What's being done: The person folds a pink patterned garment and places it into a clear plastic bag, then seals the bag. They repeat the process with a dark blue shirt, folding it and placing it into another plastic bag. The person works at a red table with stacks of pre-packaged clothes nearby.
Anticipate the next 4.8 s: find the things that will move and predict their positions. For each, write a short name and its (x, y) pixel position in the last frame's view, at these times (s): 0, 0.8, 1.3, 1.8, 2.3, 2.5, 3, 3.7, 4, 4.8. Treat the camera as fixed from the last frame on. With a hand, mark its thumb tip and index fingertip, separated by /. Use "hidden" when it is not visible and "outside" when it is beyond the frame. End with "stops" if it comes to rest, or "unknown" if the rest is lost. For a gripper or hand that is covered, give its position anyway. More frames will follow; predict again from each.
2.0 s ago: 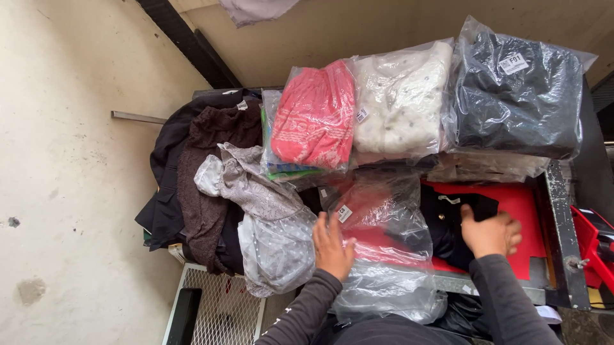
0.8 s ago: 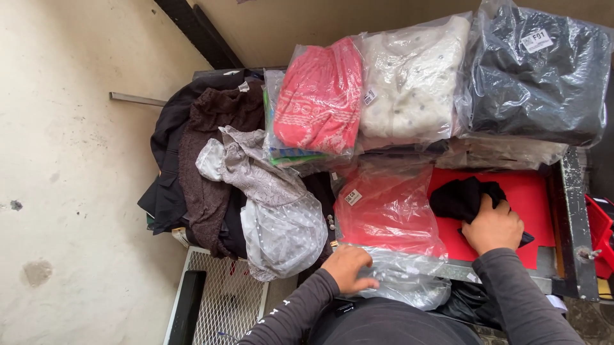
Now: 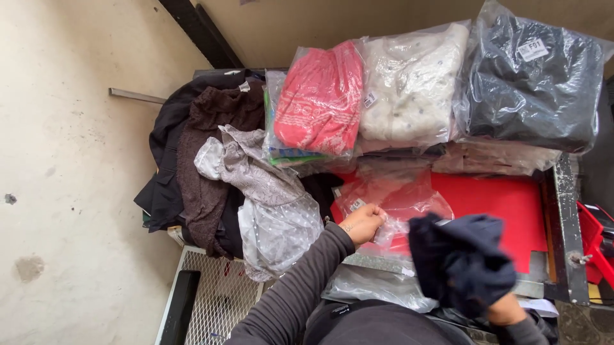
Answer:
dark navy buttoned shirt: (460, 261) (410, 221) (389, 225) (382, 236) (386, 241) (392, 244) (395, 243) (399, 235) (402, 228) (405, 220)
clear plastic bag with label: (393, 209) (388, 201) (374, 207) (373, 209) (379, 208) (392, 213) (392, 211) (398, 215) (400, 217) (402, 219)
left hand: (382, 218)/(384, 221) (394, 241)/(389, 227) (382, 251)/(373, 223) (360, 241)/(336, 231) (358, 240)/(347, 231) (360, 244)/(350, 244) (355, 236)/(355, 224) (353, 238)/(352, 239) (363, 242)/(355, 226) (375, 269)/(376, 255)
right hand: (457, 290)/(452, 269) (405, 243)/(426, 209) (383, 254)/(398, 213) (424, 226)/(433, 208) (425, 233)/(427, 228) (430, 236)/(441, 254) (433, 244)/(433, 244) (432, 248)/(443, 257) (437, 247)/(462, 245) (372, 245)/(362, 212)

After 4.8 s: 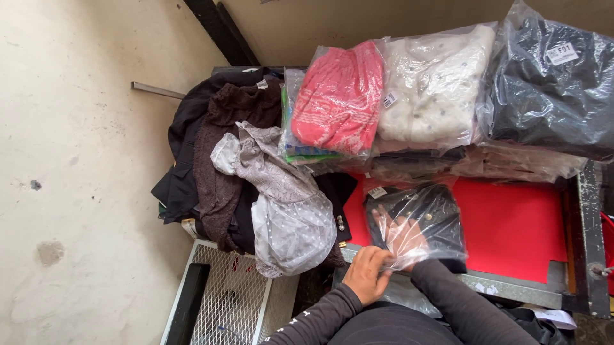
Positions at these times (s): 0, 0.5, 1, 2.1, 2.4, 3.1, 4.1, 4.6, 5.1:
dark navy buttoned shirt: (418, 223) (415, 223) (415, 223) (414, 224) (417, 225) (441, 208) (416, 219) (416, 219) (417, 236)
clear plastic bag with label: (415, 222) (414, 228) (414, 228) (414, 232) (416, 234) (441, 208) (414, 239) stops
left hand: (387, 271)/(389, 257) (378, 262)/(362, 234) (365, 253)/(366, 231) (386, 246)/(369, 244) (387, 248)/(370, 242) (371, 230)/(372, 227) (373, 262)/(366, 228) (370, 258)/(374, 256) (370, 229)/(378, 234)
right hand: (384, 248)/(374, 214) (441, 283)/(455, 269) (455, 267)/(459, 262) (447, 267)/(460, 243) (451, 275)/(456, 259) (427, 262)/(420, 234) (457, 263)/(471, 243) (460, 292)/(457, 277) (468, 252)/(456, 256)

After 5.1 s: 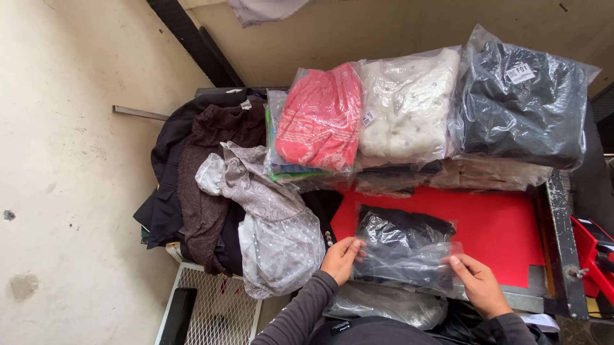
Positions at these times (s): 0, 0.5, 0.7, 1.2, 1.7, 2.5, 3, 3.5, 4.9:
dark navy buttoned shirt: (404, 245) (404, 243) (404, 244) (405, 241) (405, 236) (406, 239) (410, 245) (434, 230) (383, 257)
clear plastic bag with label: (404, 249) (404, 245) (404, 246) (405, 243) (405, 237) (406, 239) (411, 247) (434, 230) (382, 257)
left hand: (357, 241)/(366, 246) (358, 228)/(358, 234) (368, 233)/(354, 219) (405, 246)/(393, 217) (399, 236)/(397, 212) (401, 234)/(396, 215) (399, 236)/(393, 211) (345, 236)/(368, 242) (370, 275)/(361, 249)
right hand: (453, 259)/(441, 264) (457, 241)/(453, 238) (457, 241)/(453, 237) (425, 235)/(426, 225) (413, 238)/(417, 217) (415, 234)/(413, 222) (426, 238)/(444, 234) (397, 238)/(417, 225) (402, 277)/(405, 262)

